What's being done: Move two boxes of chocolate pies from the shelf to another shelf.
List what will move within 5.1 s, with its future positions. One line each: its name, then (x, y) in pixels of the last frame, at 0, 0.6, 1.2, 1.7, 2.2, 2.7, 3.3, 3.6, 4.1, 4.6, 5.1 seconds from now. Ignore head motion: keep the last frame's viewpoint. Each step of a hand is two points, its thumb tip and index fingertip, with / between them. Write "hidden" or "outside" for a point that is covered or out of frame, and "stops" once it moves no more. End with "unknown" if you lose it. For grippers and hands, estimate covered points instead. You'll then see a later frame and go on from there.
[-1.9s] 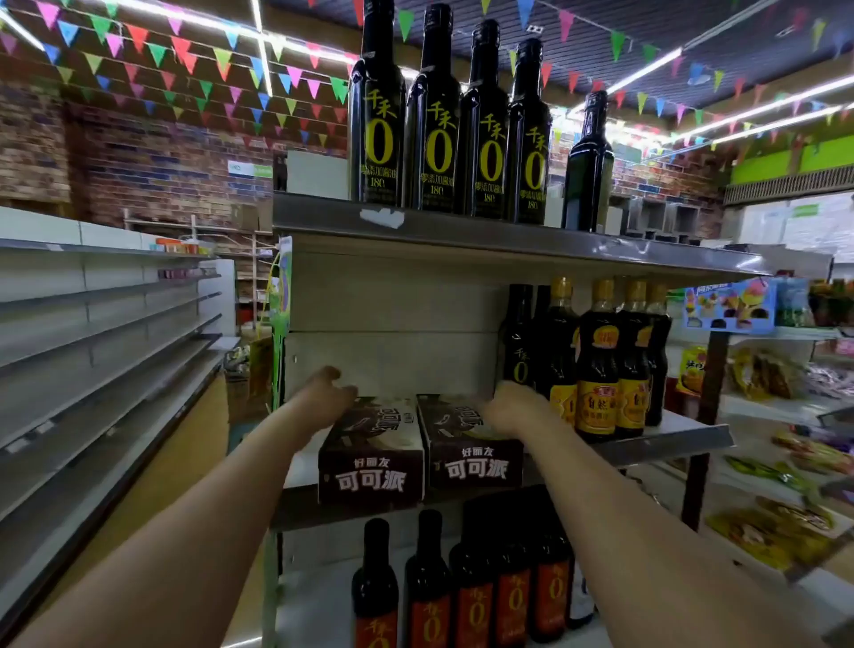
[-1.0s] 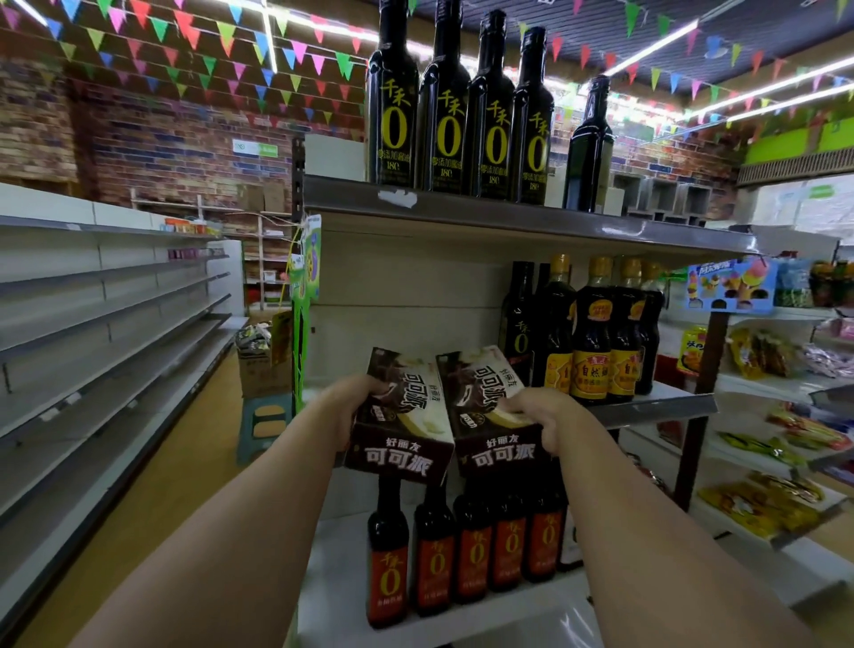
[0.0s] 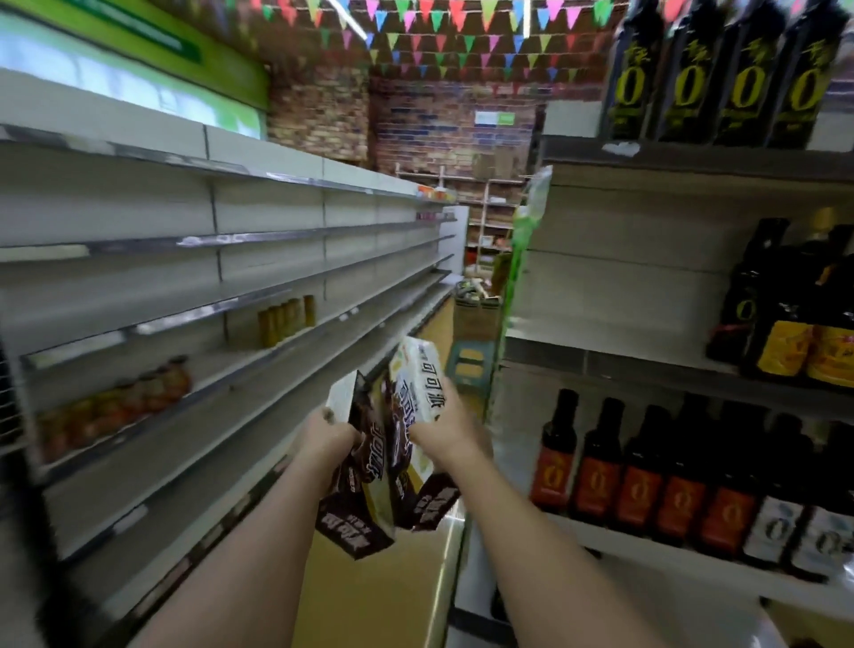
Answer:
brown and cream chocolate pie box: (358, 461) (255, 405) (289, 385) (339, 342) (350, 312) (355, 293) (374, 264) (370, 254) (352, 247) (344, 244) (340, 244)
brown and cream chocolate pie box: (419, 434) (328, 406) (344, 386) (379, 346) (384, 321) (384, 301) (390, 275) (379, 265) (359, 256) (347, 257) (352, 254)
left hand: (355, 433)/(332, 411) (256, 392)/(243, 379) (291, 382)/(281, 373) (337, 342)/(327, 335) (347, 314)/(340, 309) (353, 298)/(344, 293) (366, 272)/(355, 267) (358, 262)/(348, 259) (337, 255)/(334, 261) (323, 257)/(328, 259) (321, 257)/(318, 259)
right hand: (415, 426)/(444, 375) (325, 392)/(347, 368) (342, 374)/(357, 361) (377, 336)/(389, 325) (381, 312)/(392, 303) (382, 293)/(391, 286) (388, 271)/(394, 268) (377, 261)/(382, 260) (359, 253)/(364, 253) (348, 254)/(351, 258) (337, 241)/(339, 252)

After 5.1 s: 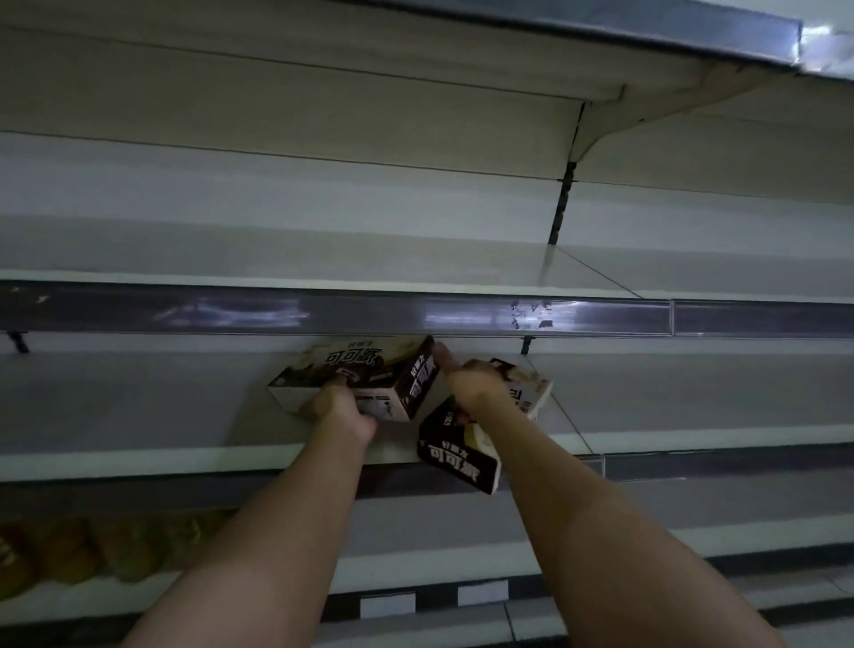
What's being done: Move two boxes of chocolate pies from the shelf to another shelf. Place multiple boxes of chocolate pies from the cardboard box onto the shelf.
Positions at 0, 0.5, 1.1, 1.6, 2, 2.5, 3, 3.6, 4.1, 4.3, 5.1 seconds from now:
brown and cream chocolate pie box: (358, 377) (354, 353) (346, 350) (355, 352) (355, 352) (355, 352) (355, 352) (355, 352) hidden hidden hidden
brown and cream chocolate pie box: (483, 428) (467, 417) (467, 417) (468, 426) (481, 440) (386, 405) (351, 382) (358, 357) stops
left hand: (347, 378)/(357, 375) (316, 351)/(274, 346) (321, 373)/(315, 352) (417, 377)/(417, 385) (459, 418)/(462, 430) (393, 419)/(395, 405) (314, 377)/(289, 367) (326, 359)/(300, 335) (311, 361)/(308, 370) (329, 376)/(333, 393) (538, 556)/(540, 576)
right hand: (433, 339)/(451, 383) (409, 337)/(412, 335) (417, 343)/(432, 334) (501, 362)/(527, 353) (500, 398)/(502, 410) (435, 408)/(440, 401) (419, 362)/(430, 344) (412, 357)/(413, 344) (422, 364)/(440, 356) (430, 386)/(445, 371) outside

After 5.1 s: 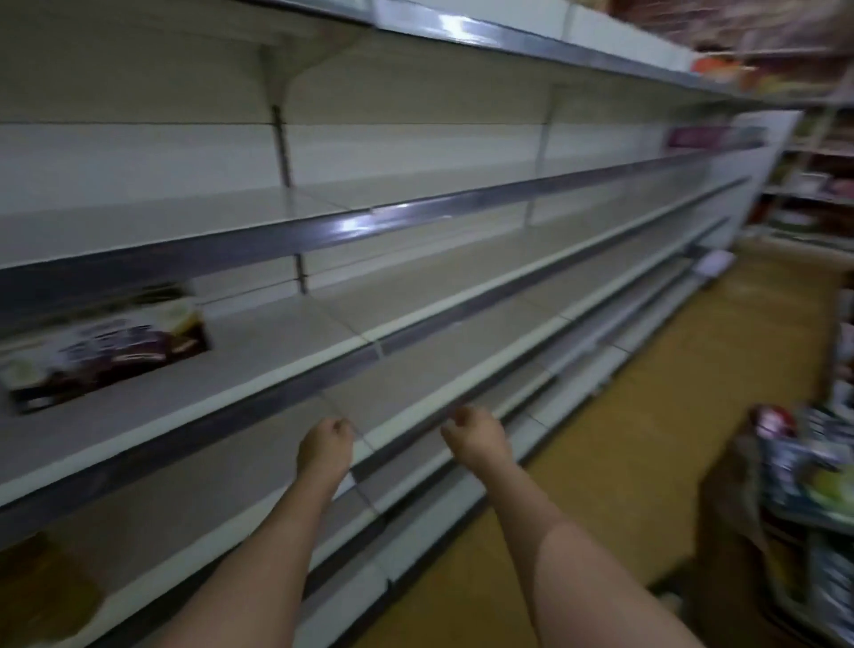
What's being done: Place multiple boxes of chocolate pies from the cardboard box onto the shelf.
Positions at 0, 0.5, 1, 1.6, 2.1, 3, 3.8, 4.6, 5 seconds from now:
brown and cream chocolate pie box: hidden outside outside outside outside outside (650, 504) (325, 560) (193, 439)
left hand: (341, 422)/(350, 436) (638, 492)/(651, 516) outside outside outside outside (572, 498)/(495, 514) (195, 591)/(179, 588) (42, 465)/(45, 466)
right hand: (445, 423)/(449, 416) (803, 560)/(798, 549) outside outside outside outside (710, 512)/(683, 473) (387, 487)/(394, 460) (278, 375)/(284, 376)

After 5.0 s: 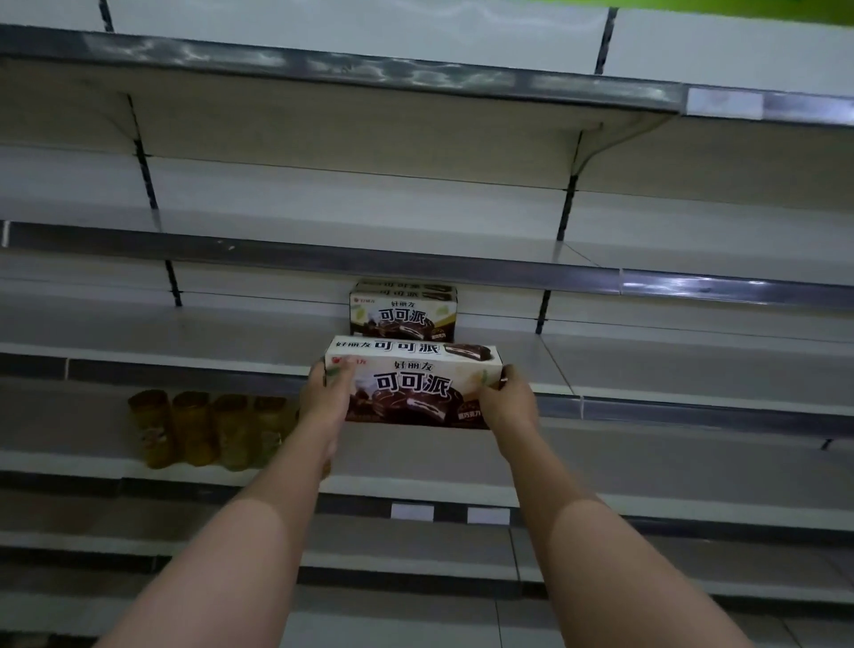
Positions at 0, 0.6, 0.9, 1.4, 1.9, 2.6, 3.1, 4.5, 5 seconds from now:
brown and cream chocolate pie box: (414, 383) (400, 343) (400, 337) (403, 329) stops
left hand: (348, 355)/(347, 359) (352, 314)/(350, 324) (361, 312)/(354, 318) (367, 310)/(349, 317) (370, 318)/(366, 326) (445, 389)/(446, 400) (561, 502)/(561, 526) outside outside
right hand: (483, 373)/(487, 376) (445, 335)/(451, 331) (441, 329)/(449, 330) (429, 327)/(439, 322) (443, 349)/(456, 343) (519, 422)/(529, 410) (659, 587)/(680, 573) unknown

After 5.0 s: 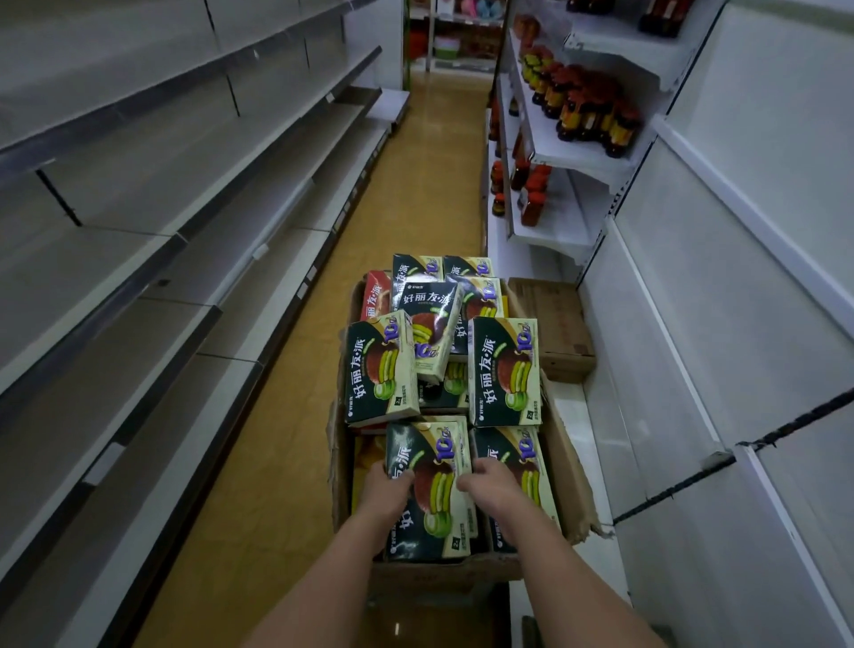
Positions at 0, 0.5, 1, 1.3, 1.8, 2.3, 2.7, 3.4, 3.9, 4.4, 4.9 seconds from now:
green matcha pie box: (428, 489) (433, 483) (425, 462) (328, 481) outside hidden hidden hidden hidden hidden hidden
left hand: (412, 468)/(397, 464) (402, 463)/(405, 437) (404, 418)/(401, 387) (299, 428)/(293, 392) outside unknown
right hand: (460, 483)/(467, 468) (461, 441)/(491, 403) (451, 390)/(451, 408) (351, 429)/(359, 404) outside outside unknown

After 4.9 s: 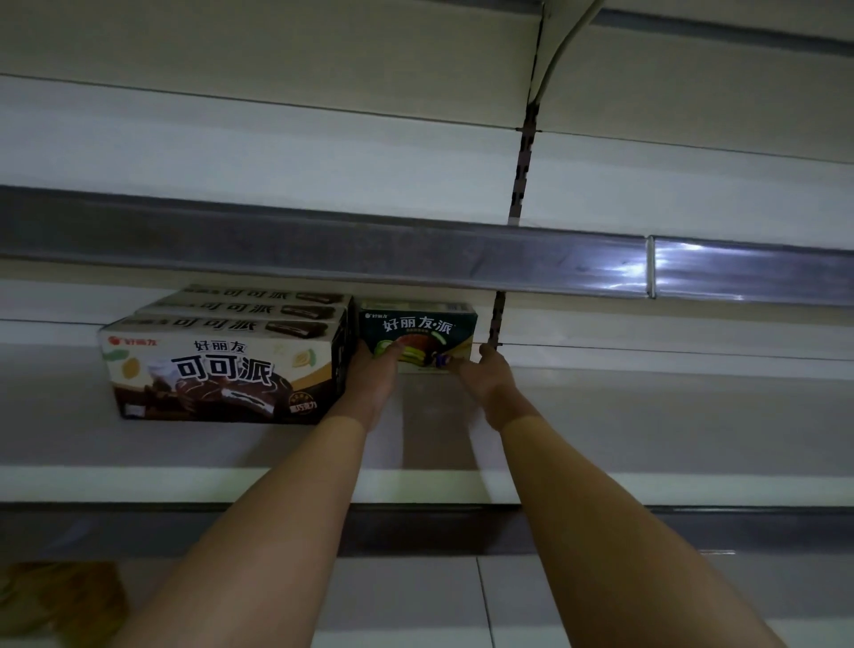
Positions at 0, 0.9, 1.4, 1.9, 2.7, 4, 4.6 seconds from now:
left hand: (400, 337)/(371, 331) (467, 405)/(488, 452) outside unknown
right hand: (449, 357)/(472, 352) (576, 467)/(588, 436) outside unknown

